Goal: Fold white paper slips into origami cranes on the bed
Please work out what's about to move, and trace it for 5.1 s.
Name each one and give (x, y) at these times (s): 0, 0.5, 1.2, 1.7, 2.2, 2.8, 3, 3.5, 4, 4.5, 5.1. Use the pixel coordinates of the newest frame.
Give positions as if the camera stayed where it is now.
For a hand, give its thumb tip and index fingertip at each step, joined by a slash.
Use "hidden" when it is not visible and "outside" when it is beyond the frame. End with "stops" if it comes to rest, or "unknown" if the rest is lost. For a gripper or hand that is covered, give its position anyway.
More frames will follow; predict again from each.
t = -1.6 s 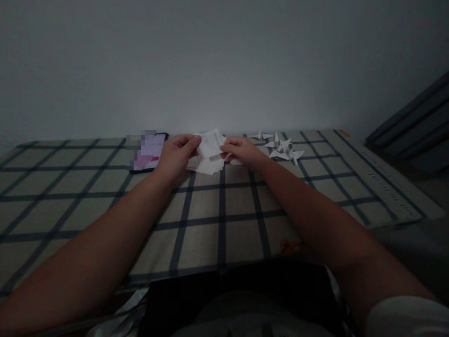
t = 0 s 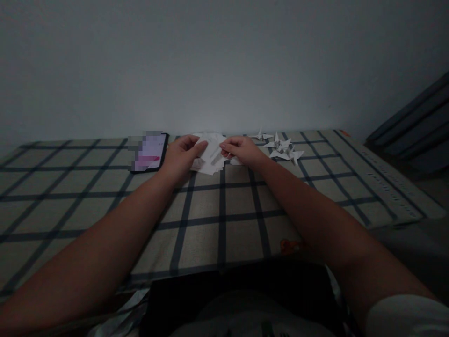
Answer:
partly folded white origami paper: (212, 151) (210, 152) (215, 149) (223, 142) (214, 144) (219, 144) (220, 144) (219, 145) (217, 145) (217, 146) (220, 147)
left hand: (208, 144)/(205, 146) (211, 146)/(213, 146) (214, 147)/(212, 137) (226, 145)/(216, 127) (219, 152)/(213, 130) (219, 148)/(216, 141) (215, 146)/(216, 139) (216, 145)/(212, 130) (220, 146)/(206, 127) (220, 150)/(212, 131) (218, 144)/(218, 133)
right hand: (218, 145)/(221, 151) (216, 158)/(208, 143) (218, 146)/(214, 148) (231, 137)/(227, 138) (222, 147)/(209, 139) (225, 144)/(215, 143) (223, 142)/(217, 141) (223, 141)/(219, 143) (222, 144)/(222, 148) (220, 145)/(221, 148) (222, 146)/(227, 152)

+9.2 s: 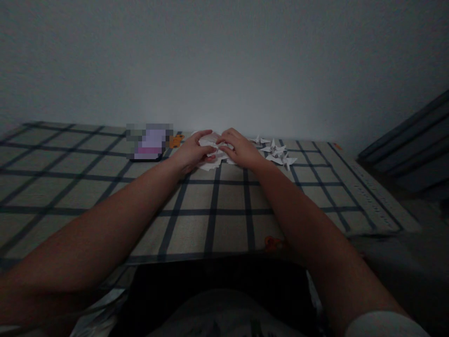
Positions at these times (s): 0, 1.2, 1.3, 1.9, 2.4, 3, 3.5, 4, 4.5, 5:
left hand: (217, 152)/(214, 132) (219, 148)/(216, 133) (220, 148)/(216, 131) (221, 150)/(216, 132) (223, 154)/(220, 132) (223, 152)/(220, 135) (221, 152)/(222, 137) (224, 154)/(224, 139) stops
right hand: (222, 149)/(216, 145) (219, 145)/(215, 135) (219, 146)/(215, 134) (220, 143)/(219, 136) stops

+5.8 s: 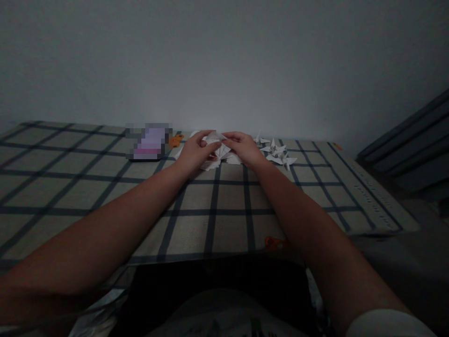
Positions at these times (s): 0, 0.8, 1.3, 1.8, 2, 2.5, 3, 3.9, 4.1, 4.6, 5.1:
partly folded white origami paper: (219, 146) (217, 148) (216, 150) (215, 152) (215, 152) (214, 154) (213, 155) (212, 155) (211, 156) (218, 142) (219, 140)
left hand: (221, 144)/(216, 133) (218, 141)/(215, 146) (216, 137)/(214, 148) (219, 142)/(212, 150) (220, 142)/(214, 148) (219, 142)/(215, 145) (219, 139)/(214, 142) (219, 138)/(215, 140) (217, 135)/(212, 141) (218, 140)/(218, 133) (216, 138)/(219, 136)
right hand: (221, 141)/(220, 137) (218, 143)/(219, 148) (217, 147)/(222, 150) (216, 147)/(219, 150) (217, 146)/(220, 151) (215, 148)/(220, 153) (214, 150)/(218, 154) (214, 150)/(216, 154) (214, 151)/(216, 155) (220, 139)/(220, 141) (221, 138)/(219, 141)

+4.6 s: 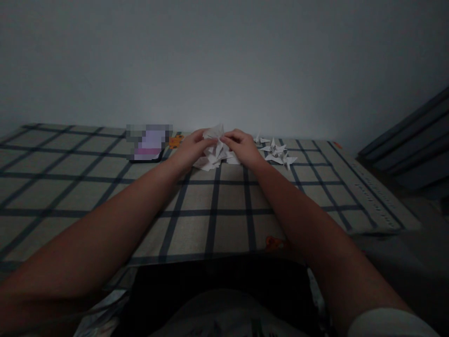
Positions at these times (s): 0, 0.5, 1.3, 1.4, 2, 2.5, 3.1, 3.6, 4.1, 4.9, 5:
left hand: (217, 140)/(218, 134) (216, 139)/(219, 137) (217, 137)/(220, 139) (218, 138)/(220, 140) (218, 141)/(216, 143) (217, 140)/(216, 142) (222, 140)/(225, 141) (219, 139)/(221, 142) (217, 139)/(216, 141) (220, 143)/(216, 146) (220, 145)/(216, 147)

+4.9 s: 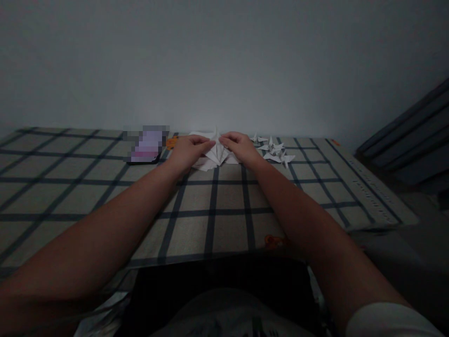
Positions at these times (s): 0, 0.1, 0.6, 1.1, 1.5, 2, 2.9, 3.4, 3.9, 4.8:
right hand: (218, 139)/(220, 143) (219, 138)/(220, 141) (217, 138)/(218, 139) (219, 137)/(219, 138) (219, 137)/(217, 139) (220, 137)/(218, 140) (217, 137)/(221, 144) (223, 128)/(225, 136) (215, 139)/(218, 141) (216, 142)/(219, 145)

